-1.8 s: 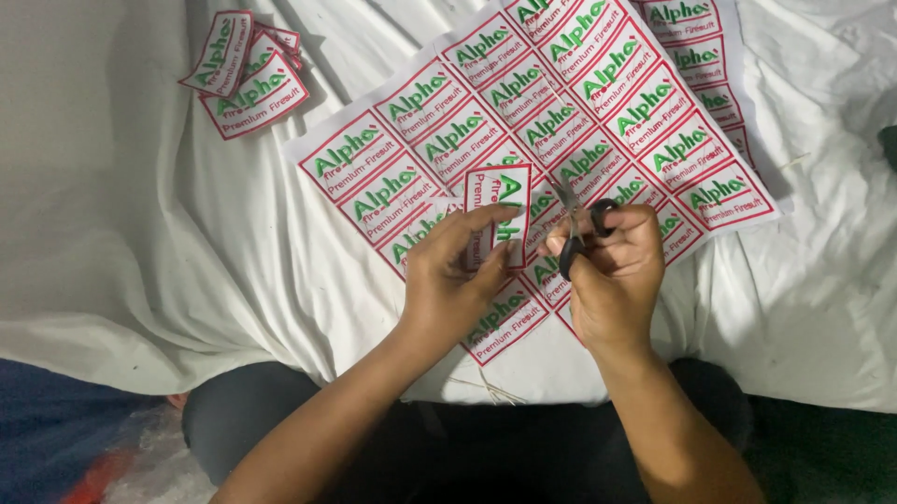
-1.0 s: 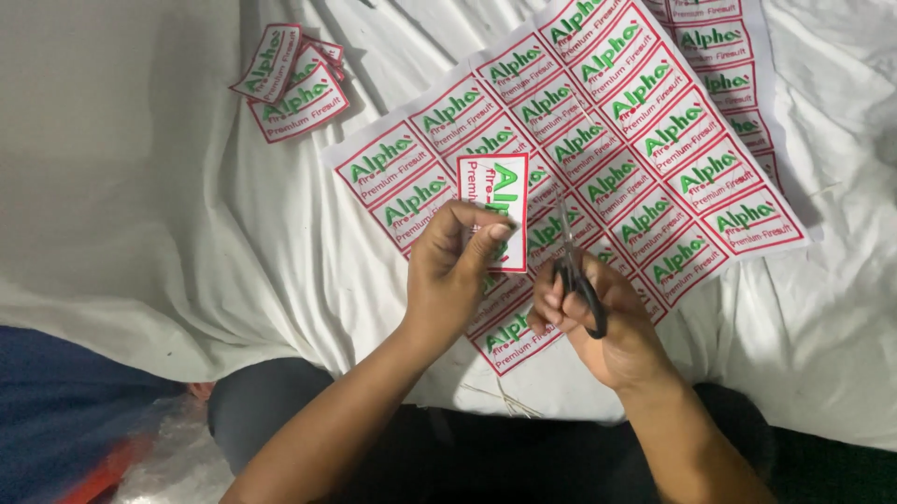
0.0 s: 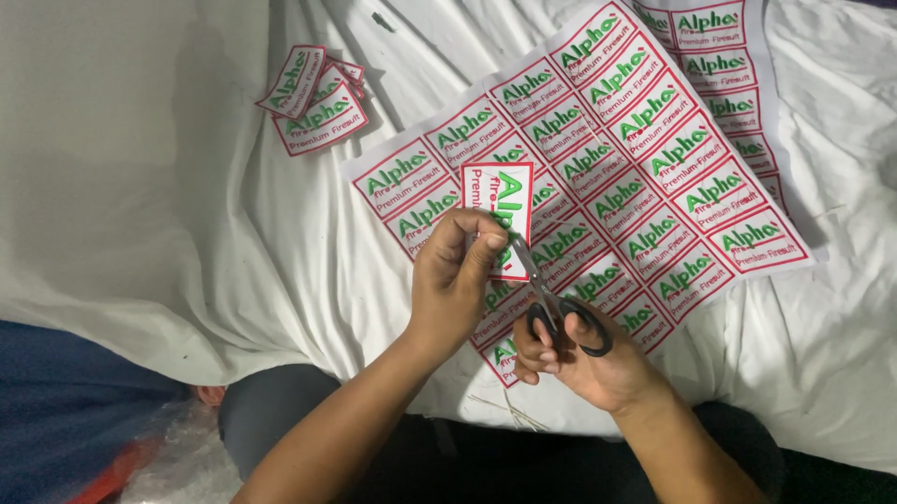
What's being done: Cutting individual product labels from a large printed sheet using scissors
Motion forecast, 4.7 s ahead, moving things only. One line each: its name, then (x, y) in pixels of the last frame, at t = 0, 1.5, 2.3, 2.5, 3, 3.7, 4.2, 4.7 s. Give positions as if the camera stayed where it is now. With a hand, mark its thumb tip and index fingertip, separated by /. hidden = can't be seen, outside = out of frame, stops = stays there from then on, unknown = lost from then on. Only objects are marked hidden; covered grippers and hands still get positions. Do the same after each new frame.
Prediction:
black-handled scissors: (544, 293) (575, 272) (588, 271) (594, 269) (588, 274) (558, 300) (555, 298) (609, 270)
single red-bordered Alpha label: (498, 221) (536, 247) (543, 247) (550, 244) (543, 251) (531, 246) stops
left hand: (494, 233)/(499, 238) (539, 268)/(533, 239) (529, 245)/(526, 246) (534, 254)/(525, 229) (529, 253)/(523, 253) (513, 246)/(510, 253) stops
right hand: (566, 314)/(542, 345) (547, 287)/(594, 295) (560, 287)/(609, 294) (562, 285)/(612, 294) (557, 294)/(600, 299) (576, 327)/(560, 349) (576, 324)/(563, 352) (590, 310)/(590, 311)

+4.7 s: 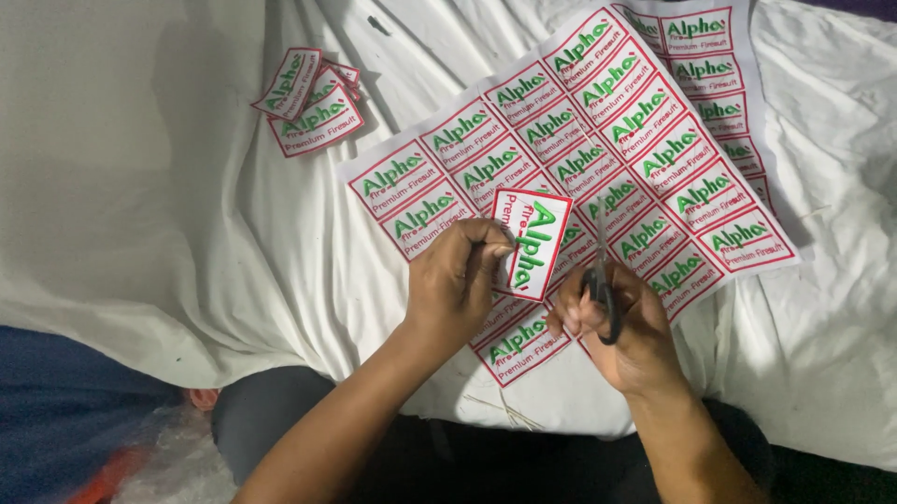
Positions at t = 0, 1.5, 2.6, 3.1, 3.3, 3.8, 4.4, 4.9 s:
black-handled scissors: (600, 267) (597, 255) (538, 291) (540, 282) (540, 282) (569, 278) (591, 259) (576, 279)
single red-bordered Alpha label: (530, 244) (558, 268) (507, 223) (512, 227) (513, 228) (520, 227) (544, 245) (558, 264)
left hand: (504, 244)/(504, 251) (553, 273)/(546, 274) (498, 225)/(492, 233) (503, 229)/(498, 239) (504, 229)/(499, 239) (505, 230)/(507, 230) (533, 249)/(509, 215) (537, 254)/(534, 252)
right hand: (582, 306)/(582, 307) (557, 270)/(593, 278) (537, 314)/(539, 330) (551, 307)/(545, 331) (553, 306)/(549, 331) (575, 302)/(568, 321) (567, 279)/(598, 286) (545, 293)/(591, 300)

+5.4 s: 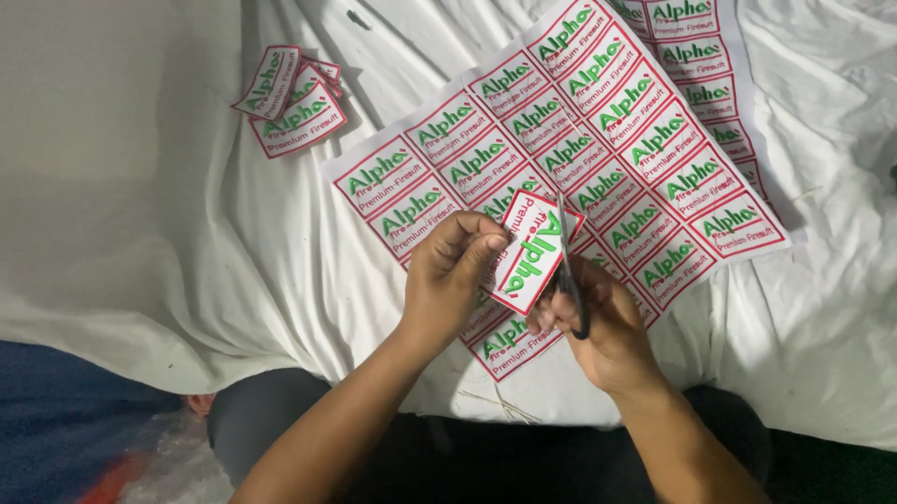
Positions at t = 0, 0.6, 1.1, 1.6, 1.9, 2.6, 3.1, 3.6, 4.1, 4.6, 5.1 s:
black-handled scissors: (568, 269) (532, 289) (532, 290) (612, 262) (607, 260) (603, 262) (593, 265) (596, 271) (598, 275) (588, 280) (587, 278)
single red-bordered Alpha label: (531, 251) (519, 246) (519, 246) (529, 257) (557, 276) (557, 274) (553, 275) (557, 274) (558, 273) (553, 272) (551, 270)
left hand: (501, 235)/(503, 233) (485, 230)/(486, 231) (484, 232)/(486, 237) (500, 238)/(500, 240) (490, 232)/(512, 252) (535, 275)/(538, 269) (525, 258)/(532, 270) (540, 262)/(528, 253) (537, 267)/(527, 253) (529, 258)/(528, 249) (527, 254)/(527, 249)
right hand: (552, 297)/(561, 307) (558, 311)/(538, 344) (552, 310)/(541, 344) (572, 299)/(589, 289) (562, 271)/(602, 278) (562, 267)/(601, 280) (552, 273)/(593, 287) (557, 274)/(603, 290) (560, 277)/(606, 294) (549, 281)/(595, 298) (549, 279)/(593, 297)

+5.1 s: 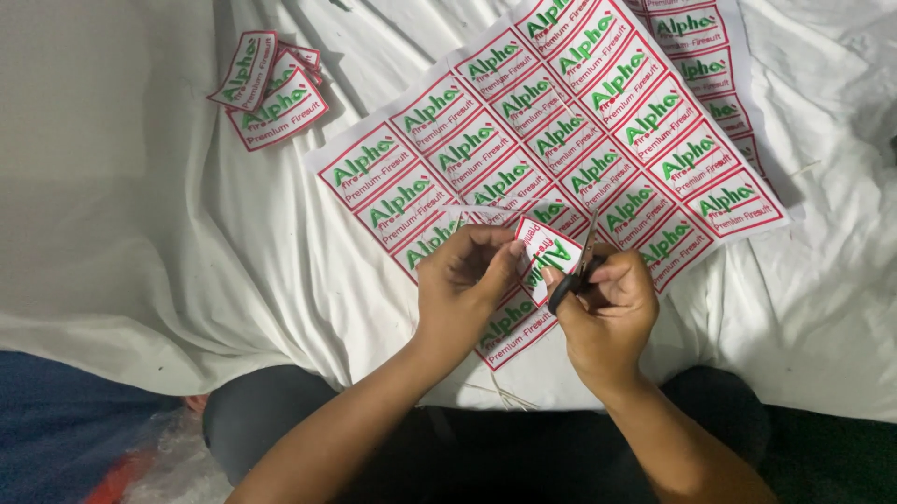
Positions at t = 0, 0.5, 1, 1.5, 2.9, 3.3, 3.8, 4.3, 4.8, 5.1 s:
black-handled scissors: (582, 266) (590, 258) (589, 254) (586, 245) (565, 258) (572, 251) (580, 258) (517, 277) (513, 272) (510, 271)
single red-bordered Alpha label: (544, 259) (549, 257) (549, 260) (540, 255) (520, 275) (523, 272) (487, 227) (497, 227) stops
left hand: (518, 244)/(518, 239) (509, 247)/(512, 242) (521, 249)/(516, 250) (504, 241)/(508, 249) (499, 222)/(502, 220) (505, 248)/(511, 215) (461, 206)/(463, 194) (466, 222)/(469, 196) (473, 226)/(476, 200) (473, 225)/(474, 200)
right hand: (542, 269)/(588, 285) (560, 261)/(601, 275) (557, 260)/(595, 274) (557, 258)/(590, 267) (533, 272)/(573, 278) (536, 266)/(578, 273) (549, 282)/(572, 285) (525, 300)/(515, 317) (530, 295)/(510, 314) (530, 292)/(508, 317)

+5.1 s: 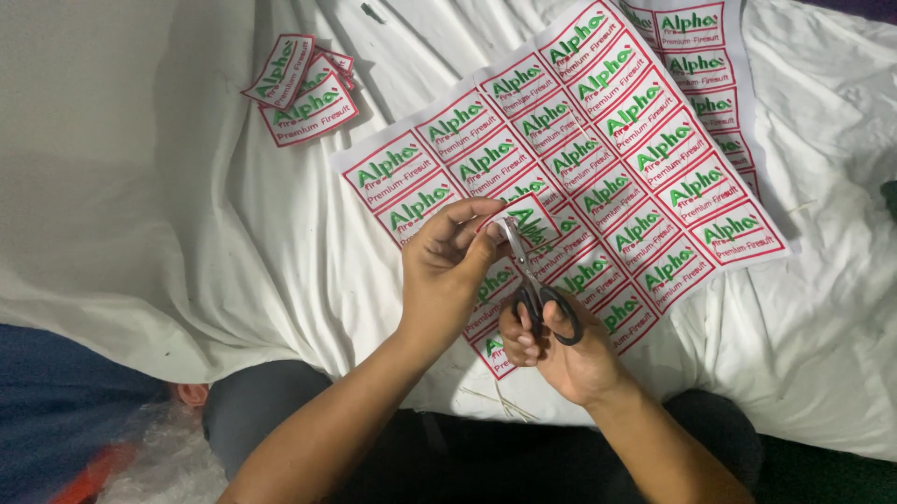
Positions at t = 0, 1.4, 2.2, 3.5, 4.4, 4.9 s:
left hand: (497, 232)/(500, 208) (500, 232)/(505, 207) (497, 238)/(515, 211) (495, 223)/(490, 205) (489, 226)/(496, 227) (482, 226)/(490, 229)
right hand: (547, 299)/(522, 323) (501, 315)/(519, 317) (515, 298)/(567, 295) (526, 319)/(537, 317) (556, 306)/(523, 333) (552, 308)/(522, 339)

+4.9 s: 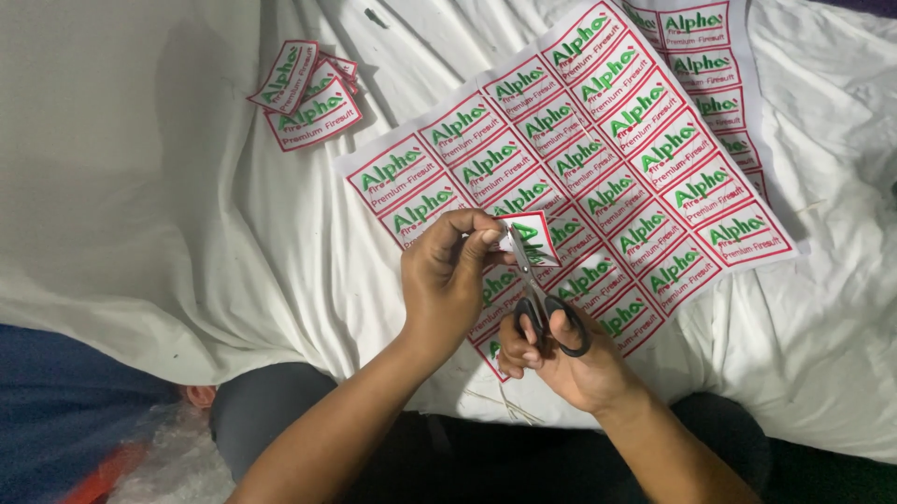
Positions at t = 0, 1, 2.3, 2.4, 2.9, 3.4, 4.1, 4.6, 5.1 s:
black-handled scissors: (534, 288) (583, 266) (569, 267) (571, 266) (574, 267) (570, 271) (550, 269) (552, 266) (577, 261)
single red-bordered Alpha label: (524, 241) (543, 259) (531, 274) (533, 273) (533, 275) (515, 255) (516, 254) (515, 255) (525, 261)
left hand: (485, 227)/(494, 229) (505, 232)/(509, 220) (522, 232)/(519, 233) (524, 231)/(525, 230) (535, 248)/(534, 219) (514, 234)/(495, 197) (524, 241)/(502, 209) stops
right hand: (556, 308)/(527, 339) (560, 280)/(602, 282) (541, 285)/(586, 287) (543, 284)/(588, 287) (545, 284)/(587, 288) (564, 300)/(598, 286) (542, 301)/(590, 283) (547, 291)/(588, 283) (552, 285)/(592, 283)

